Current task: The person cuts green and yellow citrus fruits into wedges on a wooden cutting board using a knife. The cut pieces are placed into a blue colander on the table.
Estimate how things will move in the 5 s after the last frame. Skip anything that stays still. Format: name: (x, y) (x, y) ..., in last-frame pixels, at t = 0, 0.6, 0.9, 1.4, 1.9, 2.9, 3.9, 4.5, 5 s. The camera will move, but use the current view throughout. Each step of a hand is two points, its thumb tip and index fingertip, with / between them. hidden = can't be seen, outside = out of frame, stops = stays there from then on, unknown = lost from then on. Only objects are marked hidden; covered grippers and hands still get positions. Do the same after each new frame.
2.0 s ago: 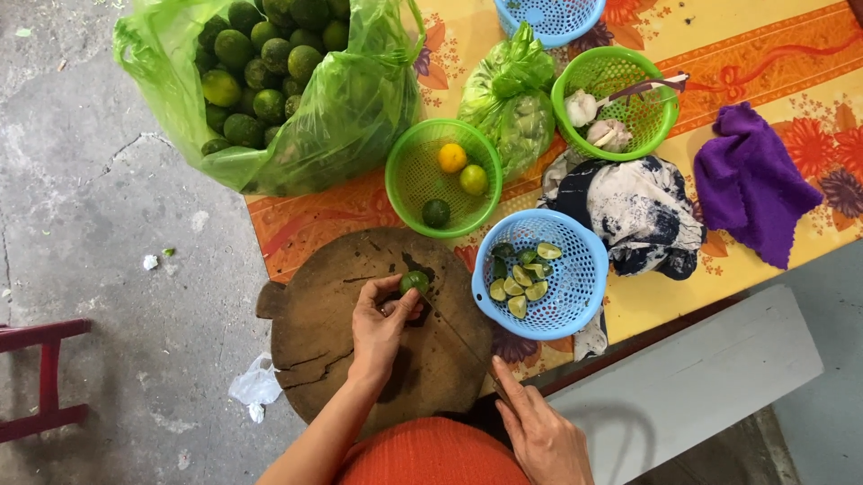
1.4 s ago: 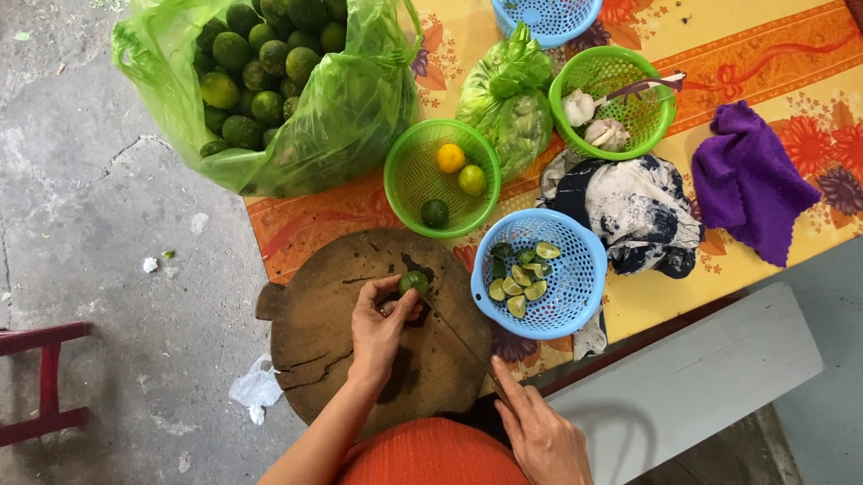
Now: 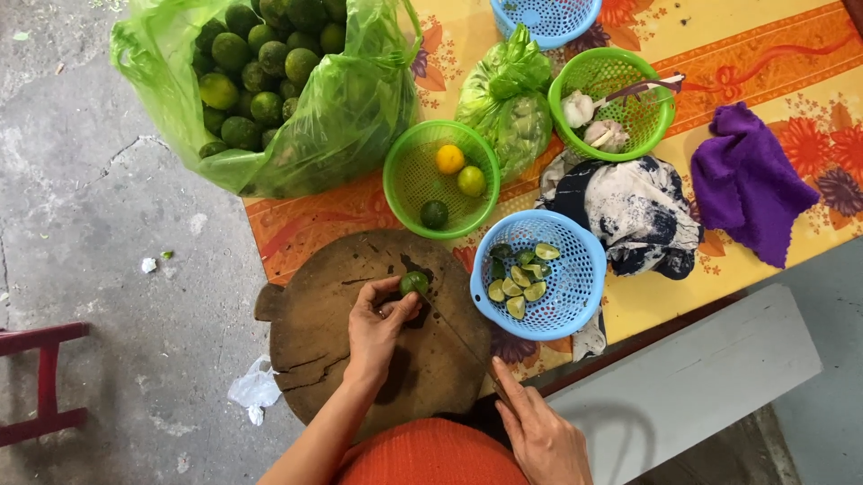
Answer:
kitchen knife with wooden handle: (473, 354) (468, 347) (447, 321) (454, 339) (447, 350) (474, 334) (471, 328) (467, 326) (448, 318)
green lime: (414, 284) (413, 281) (414, 279) (393, 293) (393, 295) (392, 294) (417, 279) (417, 278) (409, 277)
left hand: (413, 297)/(400, 282) (408, 291)/(398, 283) (409, 290)/(399, 284) (379, 301)/(379, 291) (379, 304)/(380, 292) (381, 300)/(378, 290) (434, 291)/(407, 273) (433, 291)/(408, 276) (420, 288)/(401, 270)
right hand: (500, 406)/(498, 361) (499, 399)/(492, 352) (464, 352)/(457, 309) (480, 384)/(477, 339) (473, 394)/(467, 347) (492, 395)/(495, 345) (502, 392)/(501, 341) (500, 391)/(499, 342) (468, 359)/(467, 315)

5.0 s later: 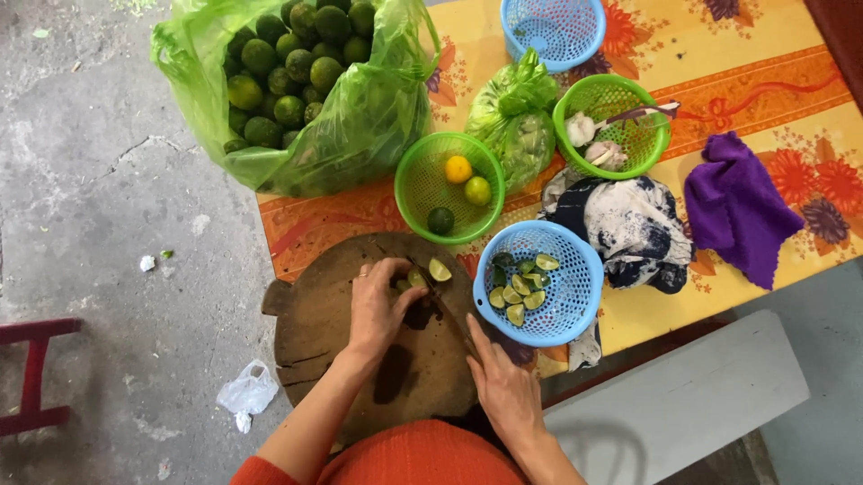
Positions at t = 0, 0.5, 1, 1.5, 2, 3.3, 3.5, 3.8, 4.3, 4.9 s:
kitchen knife with wooden handle: (452, 319) (474, 340) (511, 351) (572, 330) (588, 324) (484, 347) (481, 346) (471, 349) (467, 363) (463, 358)
green lime: (415, 278) (411, 287) (487, 287) (539, 285) hidden hidden hidden hidden hidden hidden
dark green lime: (441, 221) (441, 221) (441, 221) (448, 223) (436, 243) (413, 308) (416, 309) (412, 302) (409, 292) (408, 290)
left hand: (425, 289)/(409, 271) (418, 320)/(411, 261) (490, 311)/(491, 259) (459, 239)/(450, 195) (420, 240)/(435, 228) (402, 325)/(404, 295) (402, 328)/(406, 295) (405, 315)/(401, 292) (403, 301)/(397, 284) (402, 293)/(395, 289)
right hand: (469, 361)/(470, 317) (484, 396)/(491, 350) (511, 408)/(529, 359) (569, 391)/(589, 354) (580, 383)/(605, 348) (500, 405)/(506, 359) (497, 403)/(505, 357) (493, 407)/(496, 360) (493, 411)/(490, 368) (491, 407)/(487, 365)

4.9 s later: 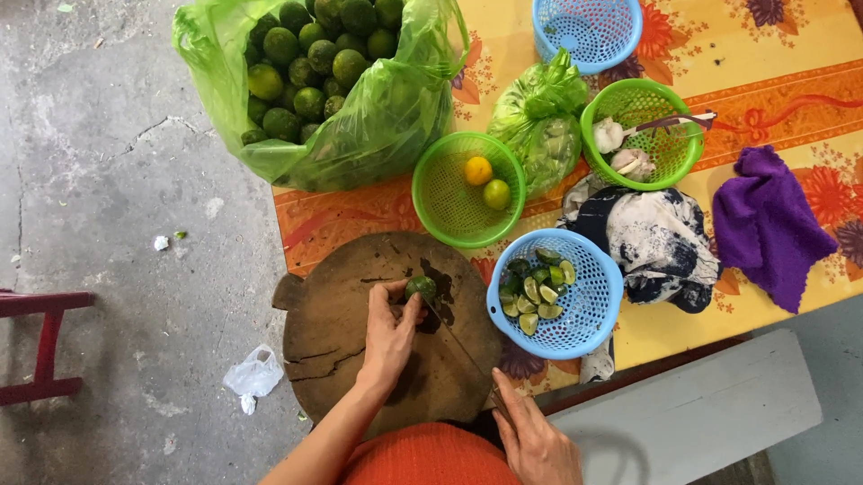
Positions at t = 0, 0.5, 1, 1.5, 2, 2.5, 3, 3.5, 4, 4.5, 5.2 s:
kitchen knife with wooden handle: (473, 364) (463, 343) (442, 310) (472, 355) (456, 363) (454, 359) (429, 339) (457, 363) (453, 377) (447, 370) (471, 349)
dark green lime: (421, 291) (423, 287) (421, 287) (408, 299) (402, 305) (398, 303) (397, 304) (401, 319) (399, 323) (400, 320) (412, 300)
left hand: (415, 294)/(407, 289) (416, 294)/(408, 289) (415, 295)/(406, 289) (395, 304)/(394, 291) (397, 320)/(389, 296) (391, 316)/(384, 299) (390, 318)/(382, 302) (391, 333)/(381, 325) (396, 340)/(389, 324) (392, 338)/(387, 326) (427, 324)/(384, 294)
right hand: (499, 415)/(497, 373) (482, 389)/(482, 343) (452, 339)/(449, 299) (491, 409)/(494, 360) (478, 416)/(476, 366) (480, 411)/(476, 364) (444, 367)/(438, 326) (481, 422)/(482, 372) (479, 438)/(479, 387) (472, 424)/(469, 376) (484, 409)/(492, 360)

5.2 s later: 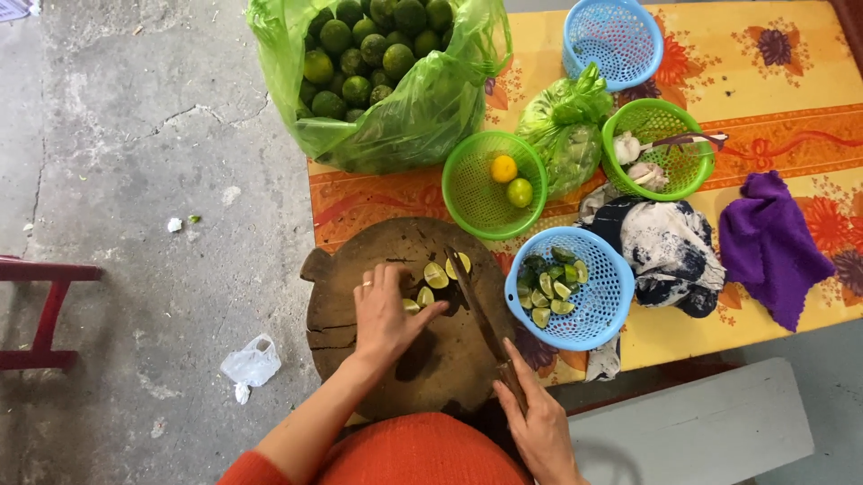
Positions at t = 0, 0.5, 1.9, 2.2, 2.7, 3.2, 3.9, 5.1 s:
kitchen knife with wooden handle: (487, 330) (484, 327) (447, 305) (461, 333) (500, 332) (500, 334) (478, 315) (516, 361)
dark green lime: (433, 280) (436, 277) (429, 283) (425, 277) (455, 279) (459, 279) (454, 277) (499, 297)
left hand: (446, 304)/(407, 274) (437, 301)/(435, 252) (424, 298)/(411, 276) (421, 293)/(405, 268) (459, 296)/(449, 271) (462, 297)/(442, 274) (457, 295)/(439, 275) (510, 326)/(501, 272)
right hand: (497, 387)/(507, 341) (498, 386)/(506, 342) (468, 357)/(470, 315) (480, 383)/(484, 338) (514, 391)/(524, 342) (525, 397)/(530, 346) (493, 367)/(500, 322) (515, 403)/(527, 357)

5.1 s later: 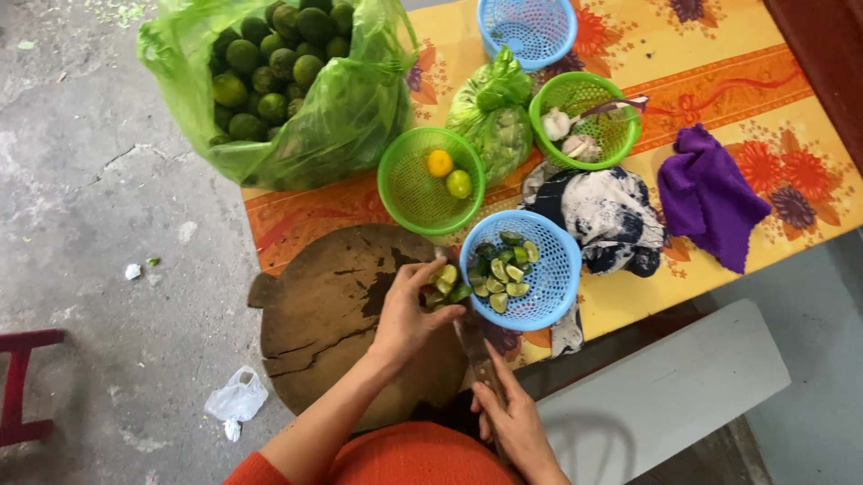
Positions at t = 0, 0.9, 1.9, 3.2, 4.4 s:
kitchen knife with wooden handle: (473, 344) (583, 314) (454, 352) (431, 347) (435, 355)
dark green lime: (446, 284) (514, 271) hidden hidden hidden
yellow-green citrus fruit: (458, 185) (461, 187) (397, 298) (372, 304) (365, 329)
left hand: (461, 311)/(444, 260) (442, 193)/(465, 172) (399, 305)/(384, 296) (358, 311)/(359, 300) (366, 335)/(354, 323)
right hand: (476, 384)/(484, 338) (570, 369)/(596, 339) (484, 404)/(478, 358) (461, 394)/(453, 347) (469, 407)/(462, 362)

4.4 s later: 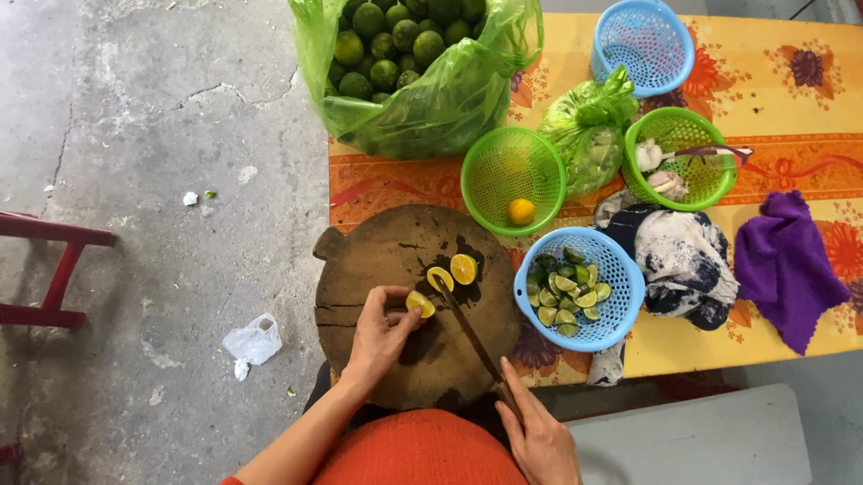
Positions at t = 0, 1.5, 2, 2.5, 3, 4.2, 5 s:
kitchen knife with wooden handle: (479, 349) (434, 345) (465, 370) (477, 359) (501, 330) (464, 305) (529, 342)
yellow-green citrus fruit: (421, 304) (416, 324) (433, 337) (437, 334) (446, 275) (443, 274) (481, 269)
left hand: (421, 311)/(410, 296) (412, 340)/(403, 328) (416, 343)/(407, 329) (437, 335)/(419, 321) (449, 291)/(442, 264) (440, 288)/(424, 275) (485, 285)/(483, 251)
right hand: (500, 408)/(504, 362) (461, 398)/(459, 353) (497, 431)/(496, 381) (493, 412)/(501, 364) (515, 389)/(526, 341) (485, 357)/(489, 312) (527, 387)/(544, 342)

